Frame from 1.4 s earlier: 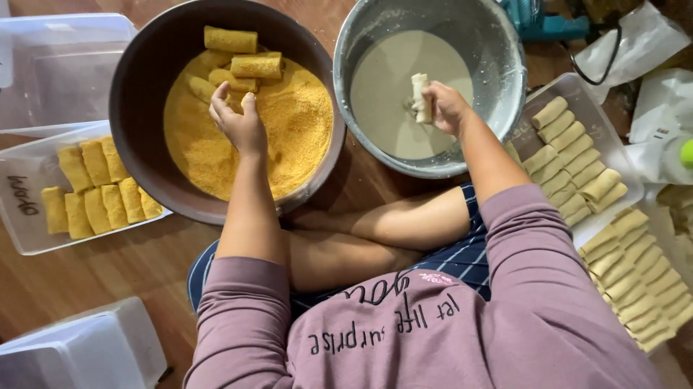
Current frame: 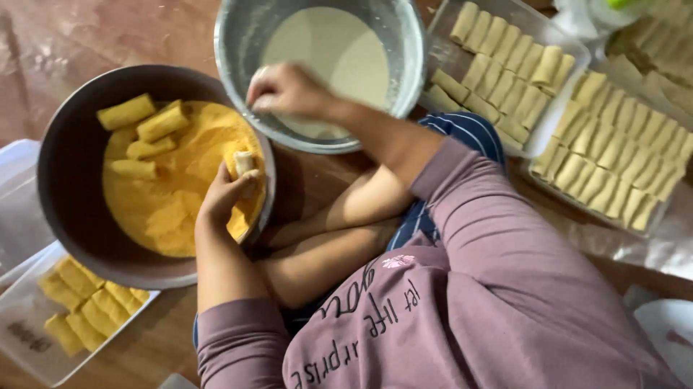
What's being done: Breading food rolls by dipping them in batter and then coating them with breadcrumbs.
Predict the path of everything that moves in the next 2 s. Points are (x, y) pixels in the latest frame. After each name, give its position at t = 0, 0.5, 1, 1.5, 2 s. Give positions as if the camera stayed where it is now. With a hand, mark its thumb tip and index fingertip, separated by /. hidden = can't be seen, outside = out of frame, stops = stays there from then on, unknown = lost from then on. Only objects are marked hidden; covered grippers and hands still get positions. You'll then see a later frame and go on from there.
food roll: (245, 163) (220, 168) (208, 183) (199, 177) (183, 119)
pale food roll: hidden hidden hidden (375, 32) (312, 88)
left hand: (252, 177)/(246, 162) (181, 164)/(182, 171) (219, 194)/(210, 182) (207, 183)/(209, 167) (206, 166)/(182, 157)
right hand: (258, 107)/(252, 105) (479, 83)/(502, 80) (456, 94)/(483, 81) (385, 31)/(380, 18) (304, 87)/(308, 75)

